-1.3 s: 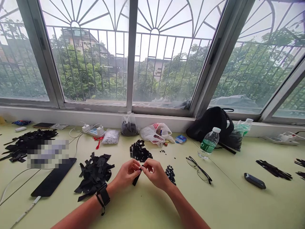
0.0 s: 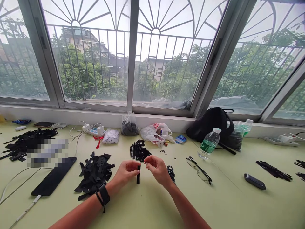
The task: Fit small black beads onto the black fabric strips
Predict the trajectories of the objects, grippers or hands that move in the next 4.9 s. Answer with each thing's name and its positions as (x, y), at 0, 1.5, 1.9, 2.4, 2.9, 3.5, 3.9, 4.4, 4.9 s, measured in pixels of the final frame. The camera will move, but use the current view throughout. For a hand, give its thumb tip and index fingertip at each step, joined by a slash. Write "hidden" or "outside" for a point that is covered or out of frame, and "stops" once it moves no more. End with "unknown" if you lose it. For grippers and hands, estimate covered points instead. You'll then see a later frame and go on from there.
right hand: (146, 163)/(144, 162) (140, 168)/(140, 172) (140, 169)/(140, 171) (141, 170)/(140, 173) (141, 171)/(140, 174) stops

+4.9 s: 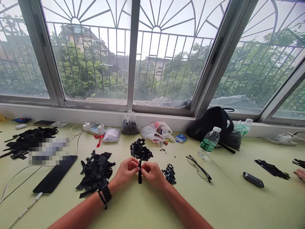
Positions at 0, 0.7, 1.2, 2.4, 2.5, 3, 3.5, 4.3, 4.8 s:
black fabric strip: (140, 172) (139, 173) (139, 170) (140, 171) (139, 170) (140, 167) (140, 170) (140, 168) (139, 163)
left hand: (142, 169)/(140, 166) (141, 169)/(139, 169) (140, 166)/(138, 164) (140, 166)/(139, 167) (141, 166)/(138, 168) (142, 166)/(141, 162) (143, 167)/(142, 173) (140, 163)/(141, 164) (139, 163)/(138, 162)
right hand: (141, 170)/(142, 174) (141, 171)/(143, 175) (139, 166)/(139, 170) (140, 165)/(140, 170) (141, 166)/(140, 169) (143, 161)/(142, 163) (144, 159)/(145, 163) (143, 166)/(142, 165) (143, 165)/(141, 165)

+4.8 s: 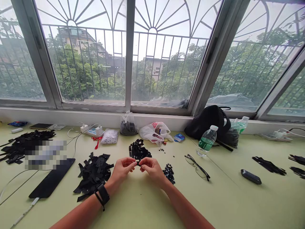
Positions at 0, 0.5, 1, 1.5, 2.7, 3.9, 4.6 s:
left hand: (137, 163)/(137, 163) (138, 166)/(138, 167) (137, 171)/(139, 173) unknown
right hand: (142, 166)/(140, 166) (145, 164)/(143, 161) (142, 169)/(140, 166) (162, 164)/(161, 164) (161, 176)/(160, 178) (168, 169)/(167, 170) (169, 174)/(169, 174)

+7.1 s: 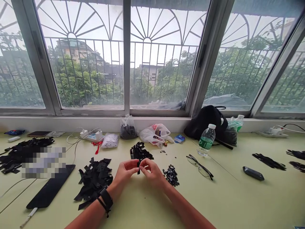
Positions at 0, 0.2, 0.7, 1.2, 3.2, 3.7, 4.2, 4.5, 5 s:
black fabric strip: (139, 167) (139, 169) (138, 171) (144, 175) (145, 177) (146, 176) (145, 175) stops
left hand: (140, 169)/(140, 161) (141, 169)/(140, 160) (141, 168)/(139, 161) (137, 175)/(146, 174) unknown
right hand: (140, 167)/(140, 168) (140, 168)/(141, 169) (156, 163)/(156, 165) (160, 166)/(157, 168) (146, 167)/(145, 169) (145, 164)/(146, 166) (142, 167)/(143, 167) (143, 170)/(143, 170) (144, 176)/(143, 170)

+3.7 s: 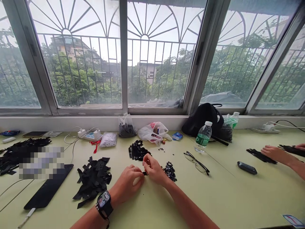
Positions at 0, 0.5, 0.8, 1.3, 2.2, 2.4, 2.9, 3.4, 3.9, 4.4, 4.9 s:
black fabric strip: (145, 173) (143, 173) (143, 173) (141, 173) (142, 173) (139, 172) (140, 172) (142, 166) (140, 169) (138, 168) (139, 166)
right hand: (144, 161)/(145, 164) (141, 165)/(141, 165) (142, 168)/(142, 168) (142, 173)/(141, 168) (143, 174)/(144, 170) (142, 173)/(142, 172) (144, 173)/(142, 173) (142, 164)/(141, 164) (140, 167)/(140, 166) (138, 167)/(139, 165) (144, 168)/(141, 170)

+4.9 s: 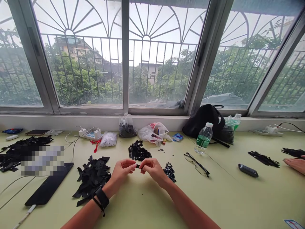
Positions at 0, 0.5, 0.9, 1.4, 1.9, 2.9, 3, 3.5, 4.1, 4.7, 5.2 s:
black fabric strip: hidden hidden hidden (113, 155) (126, 159) (131, 167) (130, 167) (132, 169) (138, 164) (140, 167) (139, 171)
left hand: (137, 164)/(137, 163) (131, 163)/(133, 162) (103, 161)/(108, 155) (111, 152)/(113, 149) (125, 153)/(124, 158) (133, 163)/(133, 161) (133, 163)/(133, 160) (136, 165)/(136, 162) (137, 167)/(138, 165) (136, 168)/(136, 167) (135, 171)/(136, 170)
right hand: (144, 168)/(141, 170) (144, 158)/(143, 158) (147, 157)/(147, 162) (161, 157)/(162, 160) (162, 166)/(163, 167) (143, 173)/(139, 176) (142, 173)/(139, 176) (145, 165)/(145, 170) (140, 166)/(140, 166) (143, 167)/(146, 172) (145, 172)/(148, 176)

